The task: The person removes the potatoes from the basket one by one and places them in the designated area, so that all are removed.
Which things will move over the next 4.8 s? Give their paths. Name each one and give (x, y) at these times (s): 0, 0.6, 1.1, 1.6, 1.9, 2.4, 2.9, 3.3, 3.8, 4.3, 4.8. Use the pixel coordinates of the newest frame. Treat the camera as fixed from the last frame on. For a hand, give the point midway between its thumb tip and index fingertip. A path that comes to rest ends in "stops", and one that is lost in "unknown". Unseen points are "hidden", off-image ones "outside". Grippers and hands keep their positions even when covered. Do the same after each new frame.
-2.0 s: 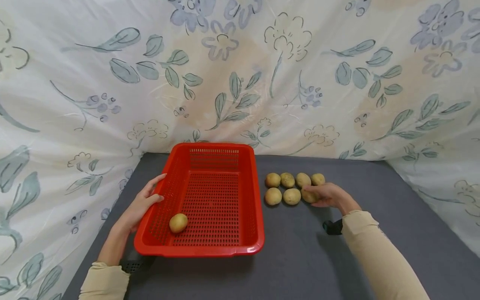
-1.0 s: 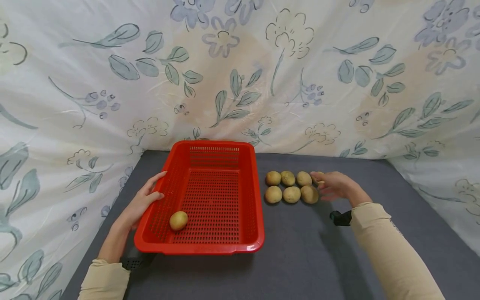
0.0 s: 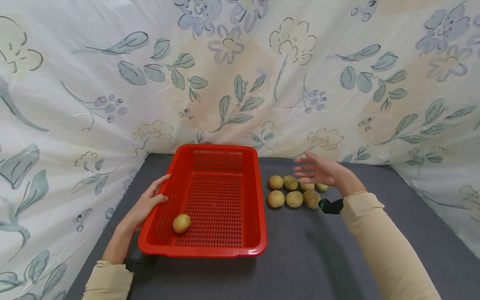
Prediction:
right hand: (302, 156) (281, 148) (257, 145) (229, 153) (215, 159) (193, 168) (182, 177) (180, 185) (176, 203) (177, 222) (178, 224)

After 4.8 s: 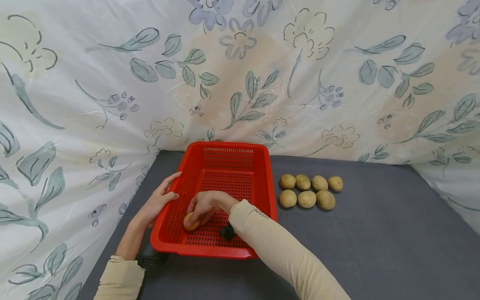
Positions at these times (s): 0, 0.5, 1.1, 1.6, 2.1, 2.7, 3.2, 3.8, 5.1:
yellow potato: (192, 221) (195, 215) (200, 205) (210, 190) (225, 177) (253, 164) (276, 159) (302, 163) (335, 182)
right hand: (188, 222) (191, 217) (197, 205) (207, 190) (223, 176) (252, 162) (278, 155) (304, 159) (338, 178)

